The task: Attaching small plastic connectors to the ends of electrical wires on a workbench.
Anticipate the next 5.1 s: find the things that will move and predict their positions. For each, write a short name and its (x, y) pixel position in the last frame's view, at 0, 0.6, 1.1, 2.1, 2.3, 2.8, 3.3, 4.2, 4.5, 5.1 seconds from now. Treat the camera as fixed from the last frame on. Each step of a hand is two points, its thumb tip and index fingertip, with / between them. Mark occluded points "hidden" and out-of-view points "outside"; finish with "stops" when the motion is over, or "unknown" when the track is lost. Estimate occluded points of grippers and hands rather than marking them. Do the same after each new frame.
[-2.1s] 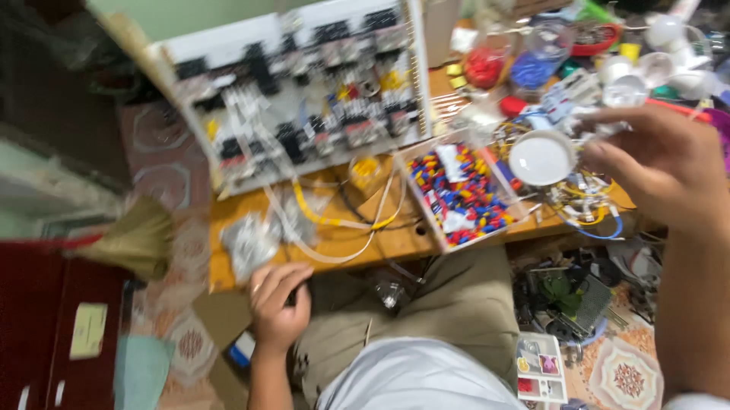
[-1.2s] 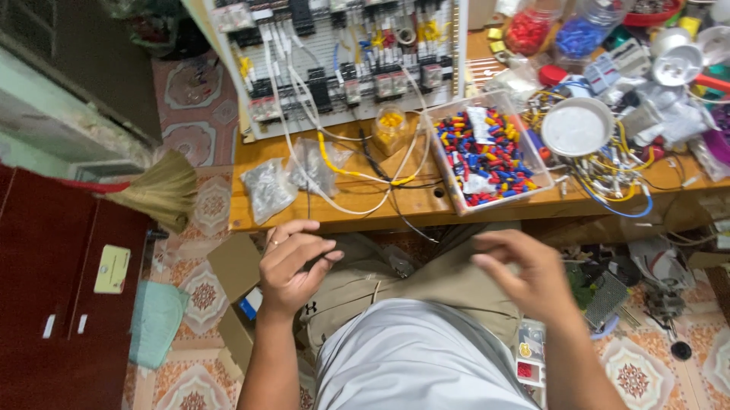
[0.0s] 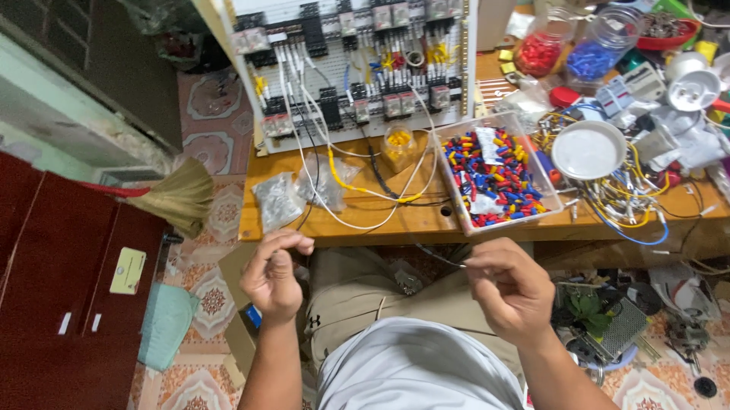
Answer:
white wire: (322, 205) (306, 211) (300, 250) (321, 239) (326, 234) (295, 231) (293, 228) (313, 222) (311, 230) (293, 212)
thin black wire: (310, 207) (307, 196) (277, 222) (352, 215) (350, 216) (297, 203) (294, 194) (332, 193) (323, 204) hidden
white wire with yellow sleeves: (351, 188) (351, 188) (351, 188) (351, 188) (351, 188) (359, 184) (363, 187) (318, 191) (316, 191) (307, 202)
left hand: (282, 256)/(299, 241) (341, 243)/(338, 218) (338, 284)/(326, 295) (370, 282)/(381, 259) (384, 274)/(392, 261) (308, 248)/(332, 253) (303, 255)/(331, 258) (371, 260)/(387, 240) (371, 253)/(378, 264) (320, 242)/(338, 219)
right hand: (476, 268)/(470, 267) (466, 273)/(455, 272) (468, 272)/(457, 274) (416, 298)/(410, 296) (423, 283)/(415, 286) (426, 116)/(436, 107) (444, 123)/(438, 121) (373, 266)/(358, 254) (364, 242)/(359, 236) (408, 248)/(404, 239)

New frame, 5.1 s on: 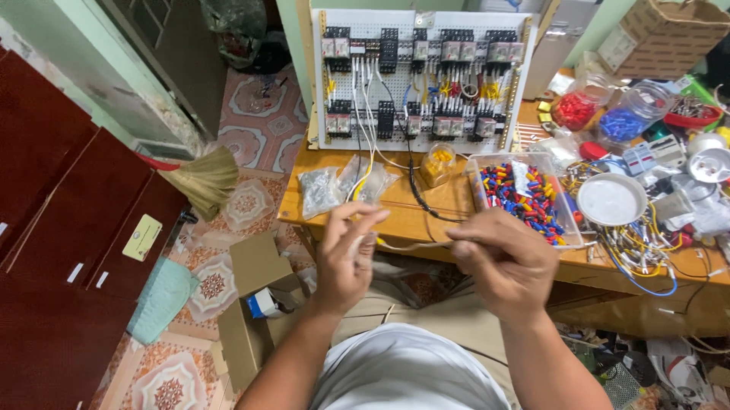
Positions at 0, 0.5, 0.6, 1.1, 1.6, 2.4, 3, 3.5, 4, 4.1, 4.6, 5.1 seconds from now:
white wire: (349, 198) (344, 218) (355, 221) (353, 224) (344, 224) (383, 212) (375, 227) (334, 214) (324, 235) (336, 236) (369, 218) (363, 206)
thin black wire: hidden hidden hidden (365, 180) (361, 183) (363, 182) (373, 189) (378, 195) (394, 194) (389, 200) (387, 190) (384, 180)
thin black wire: hidden hidden hidden (407, 213) (406, 215) (443, 213) (437, 221) (433, 222) (405, 218) (403, 219) (397, 204) (392, 189)
white wire with yellow sleeves: (360, 194) (383, 209) (380, 208) (379, 210) (378, 211) (390, 200) (379, 211) (379, 210) (375, 208) (373, 209) (380, 197) (380, 197)
left hand: (365, 231)/(387, 213) (377, 259)/(378, 245) (400, 264)/(403, 255) (400, 252)/(403, 249) (389, 254)/(394, 251) (331, 262)/(351, 221) (356, 233)/(367, 225) (355, 240)/(354, 237) (366, 245)/(346, 241) (378, 248)/(360, 242) (401, 251)/(385, 248) (383, 259)/(383, 234)
right hand: (455, 244)/(453, 236) (481, 258)/(472, 246) (455, 250)/(449, 239) (432, 254)/(426, 240) (449, 251)/(442, 244) (521, 225)/(510, 220) (532, 225)/(515, 223) (519, 227)/(500, 227) (462, 231)/(449, 232) (451, 229)/(439, 228) (404, 235)/(401, 237) (416, 235)/(414, 237)

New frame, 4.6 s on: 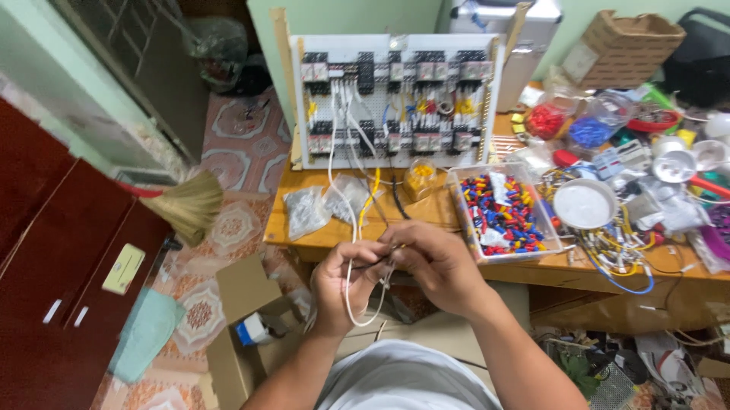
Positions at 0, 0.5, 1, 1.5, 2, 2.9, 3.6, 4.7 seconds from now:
white wire: (354, 233) (348, 222) (315, 233) (301, 241) (316, 239) (314, 235) (312, 237) (318, 242)
thin black wire: (370, 205) (367, 195) (364, 196) (362, 199) (377, 190) (385, 205) stops
thin black wire: (381, 218) (375, 204) (373, 202) (372, 205) (397, 196) (406, 210) (402, 203) (392, 219)
left hand: (388, 264)/(372, 262) (370, 273)/(369, 248) (360, 273)/(365, 255) (365, 260)/(368, 254) (387, 275)/(383, 251) (413, 262)/(418, 243) (421, 263)/(430, 252) (422, 275)/(431, 271)
right hand: (389, 248)/(386, 250) (400, 247)/(400, 250) (395, 240)/(390, 241) (390, 246)/(388, 244) (445, 221)/(434, 226) (442, 271)/(439, 259) (443, 248)/(445, 241) (439, 266)/(444, 266)

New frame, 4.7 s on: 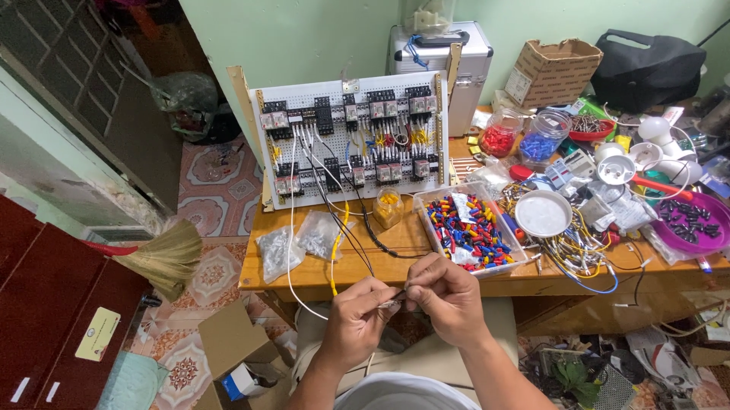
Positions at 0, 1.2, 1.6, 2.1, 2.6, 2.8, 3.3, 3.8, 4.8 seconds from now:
white wire: (290, 280) (303, 267) (298, 263) (297, 264) (298, 270) (298, 270) (288, 273) (288, 270) (300, 272)
thin black wire: (348, 237) (336, 225) (339, 208) (342, 212) (344, 216) (342, 224) (338, 236) (341, 231) (344, 235)
thin black wire: (360, 248) (345, 233) (345, 213) (350, 219) (353, 225) (353, 235) (348, 251) (352, 247) (351, 239)
white wire with yellow sleeves: (335, 251) (336, 240) (341, 227) (340, 228) (338, 234) (333, 240) (326, 246) (329, 243) (340, 240)
left hand: (396, 300)/(405, 295) (382, 274)/(390, 286) (363, 237)/(372, 249) (362, 239)/(372, 256) (362, 246)/(371, 263) (375, 268)/(381, 287) (384, 294)/(387, 306) (393, 303)/(395, 306) (388, 298)/(386, 299)
right hand: (411, 289)/(416, 289) (405, 229)/(406, 233) (464, 208)/(461, 197) (480, 219)/(469, 216) (450, 245)/(445, 234) (422, 248)/(415, 239) (408, 270)/(400, 262) (398, 283)/(397, 273) (423, 272)/(423, 265)

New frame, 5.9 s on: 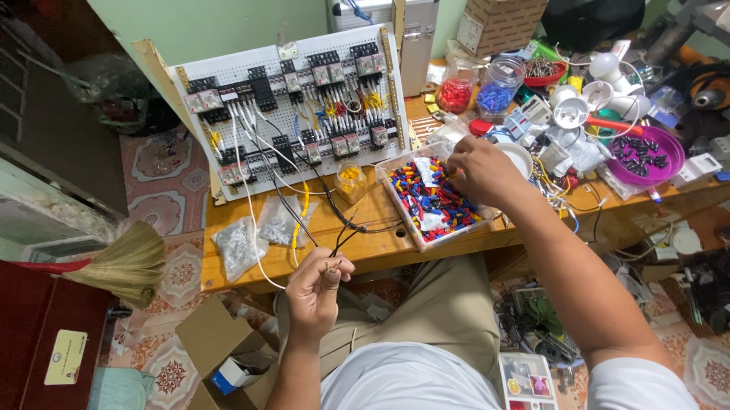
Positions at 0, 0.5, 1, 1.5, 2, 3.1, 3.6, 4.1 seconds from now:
small yellow connector sleeve: hidden (440, 176) (421, 193) (400, 213) (390, 219) (384, 234) (355, 242) (348, 246)
right hand: (451, 178)/(452, 178) (443, 183)/(445, 178) (419, 191)/(401, 183) (408, 201)/(396, 204) (397, 217)/(389, 210) (388, 231)/(383, 224) (404, 233)/(392, 214) (419, 215)/(405, 225)

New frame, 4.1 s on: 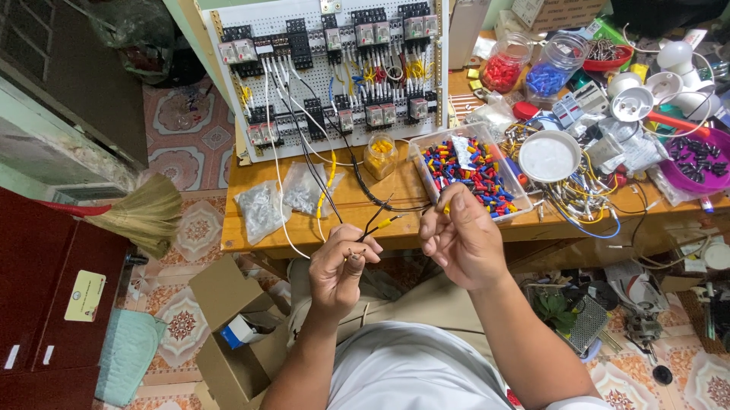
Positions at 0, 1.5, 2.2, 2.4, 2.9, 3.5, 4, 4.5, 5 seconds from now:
thin black wire: (334, 205) (336, 204) (347, 200) (347, 203) (367, 219) (347, 209) (340, 212) (340, 207) (343, 205)
white wire with yellow sleeves: (322, 200) (323, 202) (325, 200) (325, 201) (335, 179) (325, 205) (331, 203) (328, 205) (323, 208)
small yellow connector sleeve: (383, 223) (383, 246) (369, 221) (366, 224) (348, 204) (325, 178) (322, 187) stops
small yellow connector sleeve: (446, 210) (395, 242) (350, 223) stops
left hand: (358, 255)/(379, 262) (380, 267)/(389, 267) (387, 286)/(397, 277) (388, 285)/(391, 280) (369, 237)/(370, 237) (386, 293)/(399, 282) (379, 269)/(382, 270) (357, 252)/(373, 259) (364, 253)/(379, 261)
right hand: (459, 198)/(442, 207) (409, 234)/(409, 203) (396, 261)/(401, 251) (393, 275)/(401, 267) (415, 285)/(415, 274) (403, 276)/(410, 267) (398, 248)/(400, 238) (473, 147)/(475, 152) (445, 180)/(445, 165)

